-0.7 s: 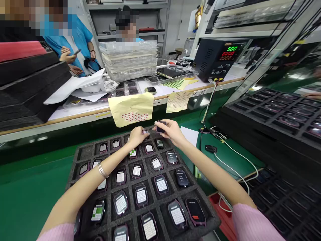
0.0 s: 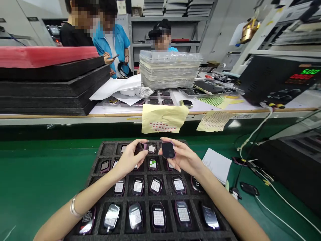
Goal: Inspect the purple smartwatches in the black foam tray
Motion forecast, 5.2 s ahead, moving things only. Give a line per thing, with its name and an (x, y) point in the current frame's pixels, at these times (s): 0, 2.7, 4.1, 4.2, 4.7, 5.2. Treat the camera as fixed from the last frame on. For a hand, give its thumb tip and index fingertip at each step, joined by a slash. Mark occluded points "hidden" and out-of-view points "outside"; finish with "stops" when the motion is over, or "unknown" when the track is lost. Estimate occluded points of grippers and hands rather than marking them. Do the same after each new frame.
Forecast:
purple smartwatch: (140, 148) (143, 151) (139, 164) (138, 163) (137, 162) (133, 160)
purple smartwatch: (168, 150) (161, 151) (160, 162) (160, 162) (160, 163) (162, 160)
left hand: (150, 150)/(150, 142) (151, 161)/(148, 141) (145, 167)/(147, 157) (145, 166)/(146, 154) (142, 166)/(145, 154) (137, 164)/(141, 151)
right hand: (172, 147)/(162, 137) (164, 150)/(156, 142) (161, 165)/(153, 154) (162, 164)/(153, 152) (162, 165)/(153, 154) (164, 162)/(156, 149)

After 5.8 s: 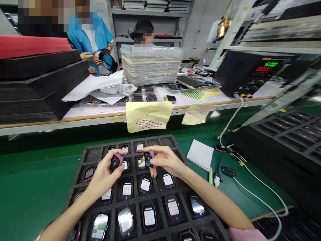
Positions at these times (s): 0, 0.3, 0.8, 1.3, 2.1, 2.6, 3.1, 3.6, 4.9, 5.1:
purple smartwatch: (116, 163) (114, 163) (129, 162) (128, 163) (124, 164) (123, 164) (119, 162) (117, 161) (127, 164) (127, 164)
left hand: (124, 163)/(124, 151) (123, 162)/(121, 151) (132, 167)/(132, 151) (130, 165)/(132, 151) (131, 167)/(132, 155) (130, 168)/(132, 155) (125, 165)/(128, 152) (123, 162)/(124, 150) (128, 165)/(132, 154) (128, 168)/(132, 153)

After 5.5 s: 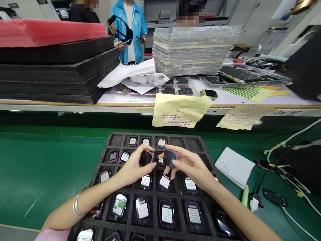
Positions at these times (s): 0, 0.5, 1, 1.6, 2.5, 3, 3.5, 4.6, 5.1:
purple smartwatch: (170, 158) (171, 162) (173, 162) (176, 161) (175, 159) (169, 160) (171, 159) (170, 162) (170, 163)
left hand: (154, 164)/(154, 152) (153, 164)/(155, 150) (152, 164)/(155, 152) (149, 163)/(154, 152) (145, 160)/(149, 148) (148, 160)/(151, 146) (149, 162)/(154, 148) (147, 163)/(152, 153) (145, 164)/(150, 157)
right hand: (173, 161)/(164, 145) (173, 164)/(163, 150) (175, 164)/(165, 149) (176, 160)/(166, 147) (176, 160)/(166, 145) (170, 162)/(161, 148) (171, 160)/(164, 146) (171, 164)/(162, 149) (171, 164)/(162, 151)

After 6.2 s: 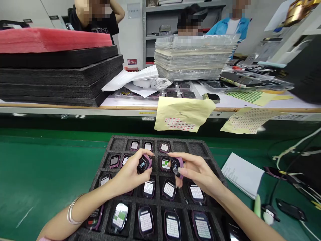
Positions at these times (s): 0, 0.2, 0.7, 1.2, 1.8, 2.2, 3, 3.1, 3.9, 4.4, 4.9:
purple smartwatch: (144, 164) (143, 165) (147, 165) (152, 167) (147, 166) (145, 167) (144, 167) (145, 166) (144, 165) stops
left hand: (148, 169)/(153, 158) (147, 168)/(151, 158) (155, 171)/(155, 158) (153, 170)/(157, 157) (155, 174)/(155, 157) (149, 173)/(154, 163) (147, 171)/(151, 163) (147, 171)/(151, 161) (147, 170)/(152, 160) stops
right hand: (177, 169)/(167, 155) (178, 170)/(168, 156) (176, 169)/(164, 153) (174, 170)/(165, 151) (176, 170)/(165, 149) (176, 172)/(166, 155) (178, 171)/(168, 155) (179, 172)/(169, 155) stops

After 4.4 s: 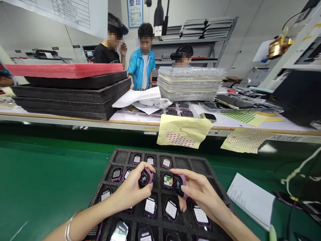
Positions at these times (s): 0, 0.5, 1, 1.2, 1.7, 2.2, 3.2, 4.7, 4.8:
purple smartwatch: (146, 178) (144, 177) (146, 176) (151, 178) (153, 181) (152, 181) (152, 181) (145, 180) (145, 180)
left hand: (149, 184)/(154, 173) (147, 183)/(152, 173) (153, 183)/(154, 166) (154, 183)/(157, 166) (153, 187)/(159, 171) (152, 186)/(159, 170) (154, 180)/(158, 171) (149, 186)/(154, 176) (149, 185)/(154, 175)
right hand: (180, 185)/(169, 170) (181, 187)/(170, 172) (179, 184)/(167, 166) (175, 184)/(165, 169) (176, 186)/(166, 166) (174, 184)/(167, 166) stops

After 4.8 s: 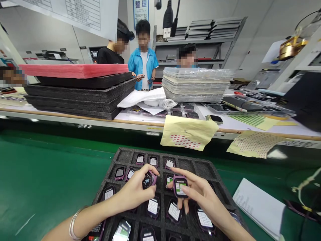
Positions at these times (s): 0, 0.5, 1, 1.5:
left hand: (153, 185)/(158, 176) (153, 183)/(158, 173) (157, 174)/(157, 166) (150, 174)/(154, 167)

